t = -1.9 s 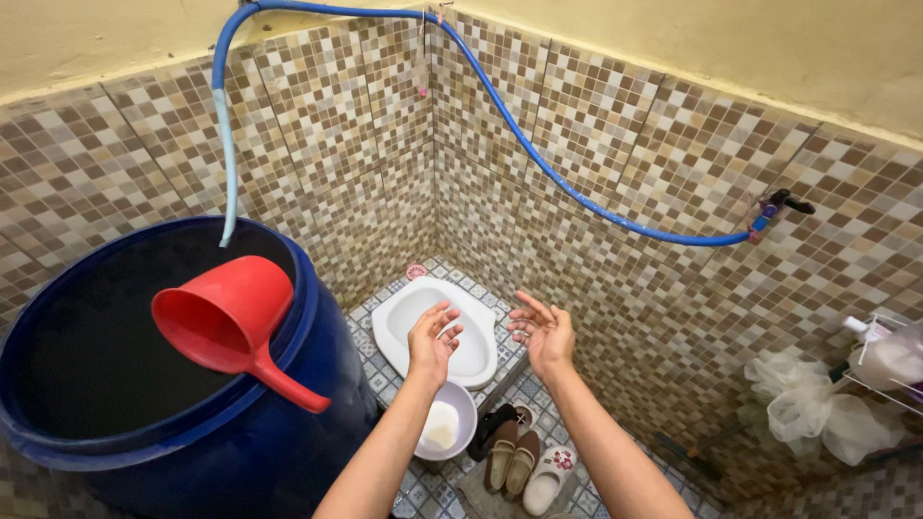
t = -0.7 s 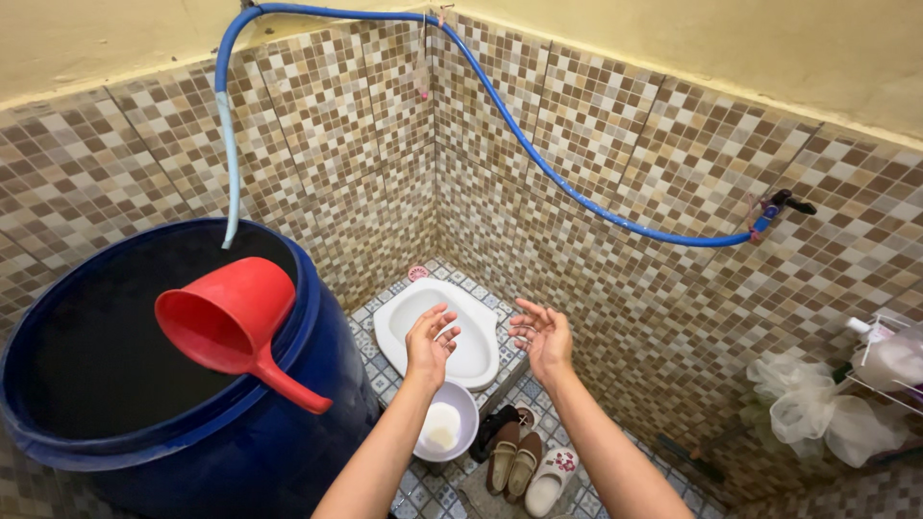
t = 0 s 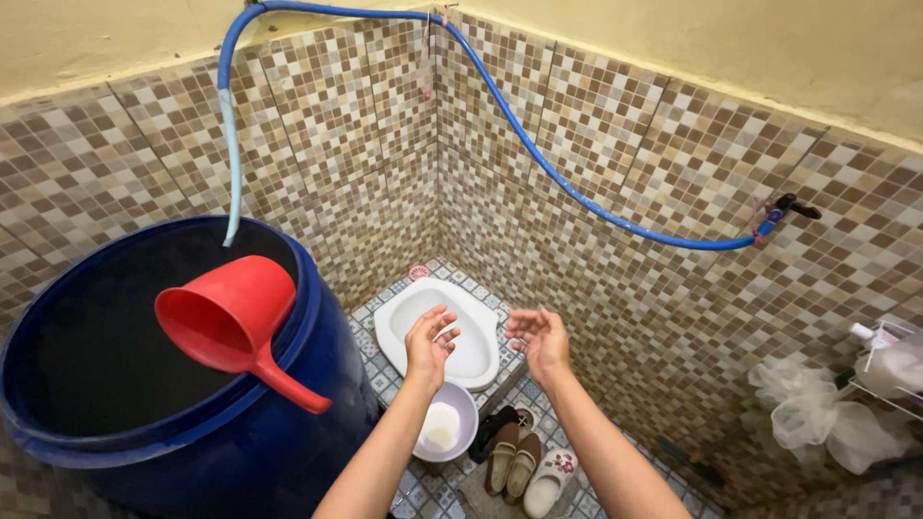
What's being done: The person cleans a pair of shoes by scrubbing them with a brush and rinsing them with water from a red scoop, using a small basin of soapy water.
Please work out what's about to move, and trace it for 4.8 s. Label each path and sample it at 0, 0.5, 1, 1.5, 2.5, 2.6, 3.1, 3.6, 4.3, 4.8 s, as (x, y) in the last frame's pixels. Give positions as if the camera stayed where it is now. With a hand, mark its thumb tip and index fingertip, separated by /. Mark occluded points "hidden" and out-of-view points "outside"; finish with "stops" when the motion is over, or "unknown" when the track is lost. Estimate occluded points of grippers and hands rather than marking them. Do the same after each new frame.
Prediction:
red plastic water scoop: (231, 316) (231, 316) (201, 304) (179, 343) (218, 280) (260, 269) (446, 337) (487, 392) stops
left hand: (436, 318)/(443, 308) (288, 332)/(288, 326) (192, 435)/(164, 408) (200, 431)/(183, 411) (263, 375)/(264, 364) (300, 364)/(302, 353) (422, 383)/(429, 378) (446, 433)/(452, 422) (458, 423)/(455, 418) (462, 426)/(460, 419)
right hand: (544, 312)/(514, 315) (353, 349)/(347, 329) (254, 355)/(262, 331) (233, 368)/(251, 348) (284, 306)/(309, 302) (326, 301)/(345, 298) (486, 383)/(492, 387) (520, 438)/(526, 442) (512, 438)/(516, 441) (510, 429)/(516, 439)

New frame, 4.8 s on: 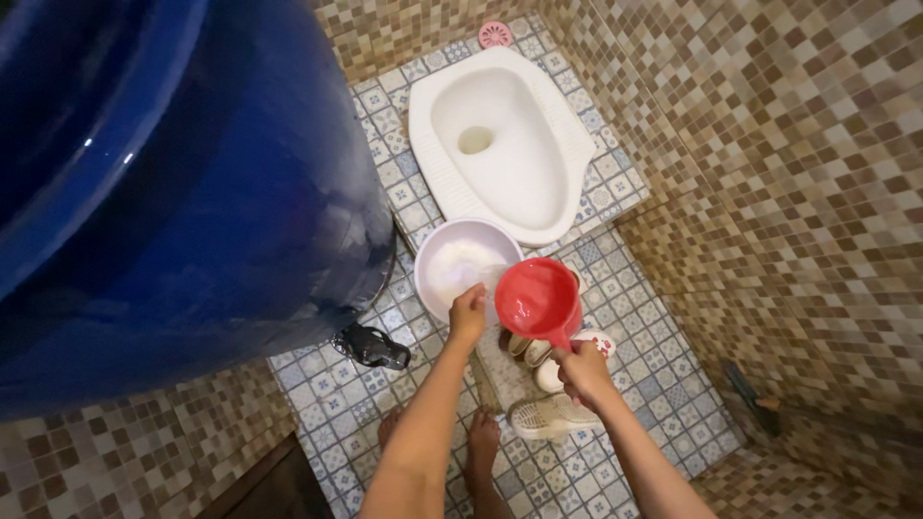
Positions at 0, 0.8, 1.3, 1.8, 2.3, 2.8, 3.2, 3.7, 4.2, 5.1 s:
red plastic water scoop: (538, 300) (548, 284) (559, 251) (552, 247) outside outside hidden (506, 267) (537, 320) (565, 324)
left hand: (482, 297)/(481, 286) (484, 293)/(481, 282) (482, 294)/(478, 277) (472, 291)/(468, 273) (445, 283)/(450, 259) (379, 309)/(387, 296) (384, 294)/(396, 286) (419, 314)/(438, 279) (425, 343)/(437, 309) (444, 337)/(452, 311)
right hand: (554, 349)/(557, 364) (546, 338)/(565, 318) (548, 328)/(564, 324) (560, 332)/(574, 300) (297, 154)/outside outside/(47, 161) unknown

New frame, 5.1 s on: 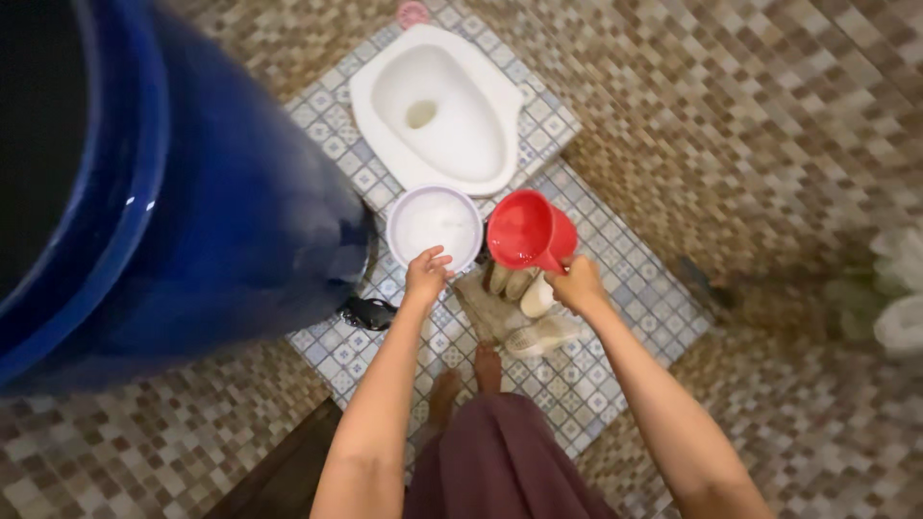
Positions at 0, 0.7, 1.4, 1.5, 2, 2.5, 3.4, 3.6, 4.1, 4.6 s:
red plastic water scoop: (529, 232) (678, 330) (651, 311) (645, 310) (634, 323) (616, 286) (449, 175) outside (116, 205) (182, 123)
white clog with pink charms: (542, 337) (542, 337) (542, 337) (542, 337) (562, 333) (544, 280) (533, 300) stops
left hand: (441, 272)/(442, 251) (536, 302)/(546, 291) (552, 337)/(551, 326) (547, 344)/(543, 329) (542, 361)/(540, 331) (524, 304)/(522, 287) (384, 330)/(388, 313) (252, 380)/(255, 355) (199, 331)/(207, 312) (286, 251)/(309, 205)
right hand: (549, 274)/(550, 278) (654, 377)/(663, 374) (631, 355)/(638, 346) (622, 354)/(632, 345) (618, 364)/(624, 357) (607, 337)/(616, 323) (483, 301)/(487, 268) (208, 306)/(201, 266) (180, 232)/(193, 234) (304, 224)/(321, 228)

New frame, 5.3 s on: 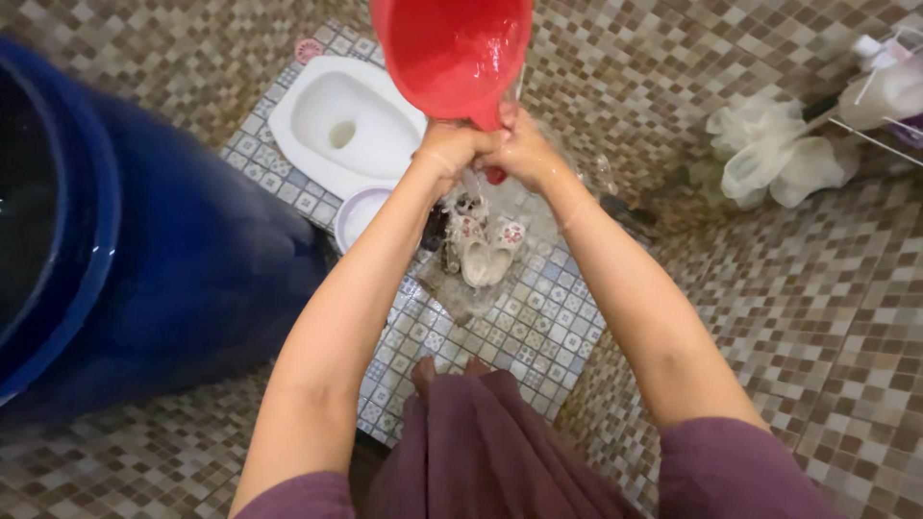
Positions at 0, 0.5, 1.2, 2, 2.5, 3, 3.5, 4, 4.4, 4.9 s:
red plastic water scoop: (453, 55) (479, 62) (499, 89) outside outside outside (381, 88) (447, 116) (489, 119) (364, 76)
left hand: (503, 137)/(501, 119) (504, 156)/(499, 134) (465, 176)/(467, 153) (199, 93)/(148, 83) (109, 263)/(99, 248) (116, 136)/(99, 143) (441, 179)/(422, 163) (459, 206)/(443, 181) (449, 213)/(448, 189) (405, 186)/(381, 165)
right hand: (476, 158)/(489, 106) (503, 176)/(490, 170) (530, 140)/(519, 152) (302, 88)/(293, 89) (171, 147)/(145, 140) (238, 105)/(225, 94) (435, 152)/(425, 149) (487, 159)/(479, 159) (505, 175)/(499, 170) (463, 156)/(456, 158)

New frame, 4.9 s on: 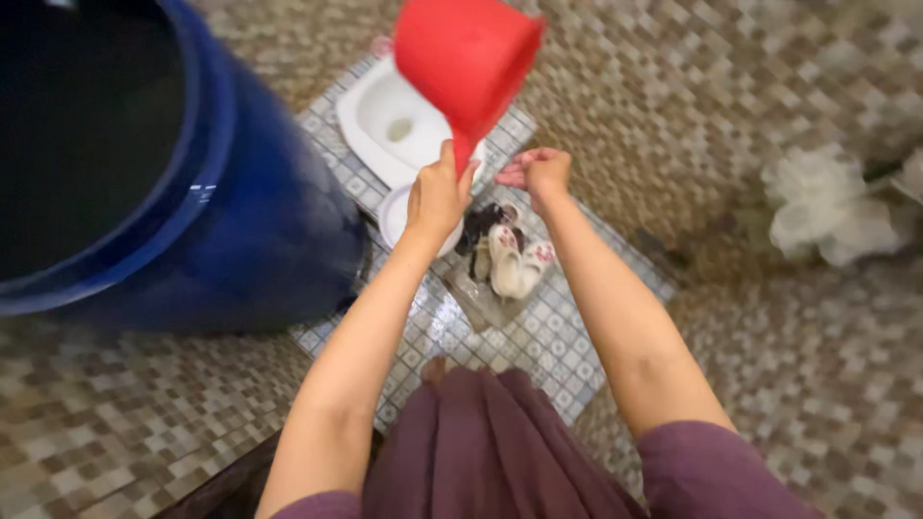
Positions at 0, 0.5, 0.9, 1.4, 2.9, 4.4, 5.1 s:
red plastic water scoop: (466, 61) outside (16, 105) hidden hidden hidden hidden
white clog with pink charms: (505, 259) (505, 259) (505, 259) (505, 259) (505, 259) (476, 259) (385, 259)
wooden scrub brush: hidden hidden hidden hidden (701, 219) (494, 227) (450, 208)
left hand: (475, 169)/(457, 147) (155, 100)/(117, 98) (342, 106)/(305, 72) (766, 156)/(762, 151) (669, 202)/(666, 170) (477, 261)/(455, 237) (369, 266)/(365, 236)
right hand: (525, 157)/(518, 158) (276, 113)/(260, 107) (347, 110)/(340, 89) (831, 159)/(837, 154) (662, 244)/(682, 219) (487, 233)/(487, 229) (405, 215)/(413, 207)

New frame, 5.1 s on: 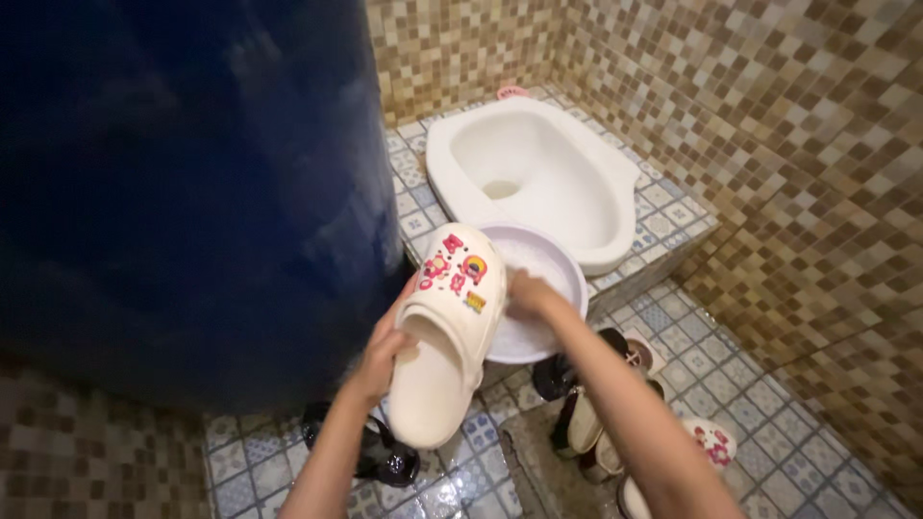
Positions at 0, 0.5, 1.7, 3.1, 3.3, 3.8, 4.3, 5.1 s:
white clog with pink charms: (447, 329) (467, 294) (575, 346) (566, 323) (580, 317) (604, 313) (625, 323) (506, 308)
wooden scrub brush: (588, 293) (533, 220) (594, 231) (617, 321) (632, 341) (672, 318) (704, 327) (544, 247)
left hand: (409, 340)/(423, 280) (454, 290)/(442, 277) (556, 330)/(550, 288) (539, 322)/(538, 267) (560, 339)/(545, 259) (590, 352)/(599, 300) (566, 377)/(606, 340) (490, 290)/(501, 305)
right hand: (496, 293)/(511, 290) (532, 243)/(534, 210) (587, 248)/(594, 210) (604, 348)/(633, 300) (612, 360)/(640, 317) (626, 333)/(639, 305) (669, 306)/(662, 297) (530, 274)/(547, 266)

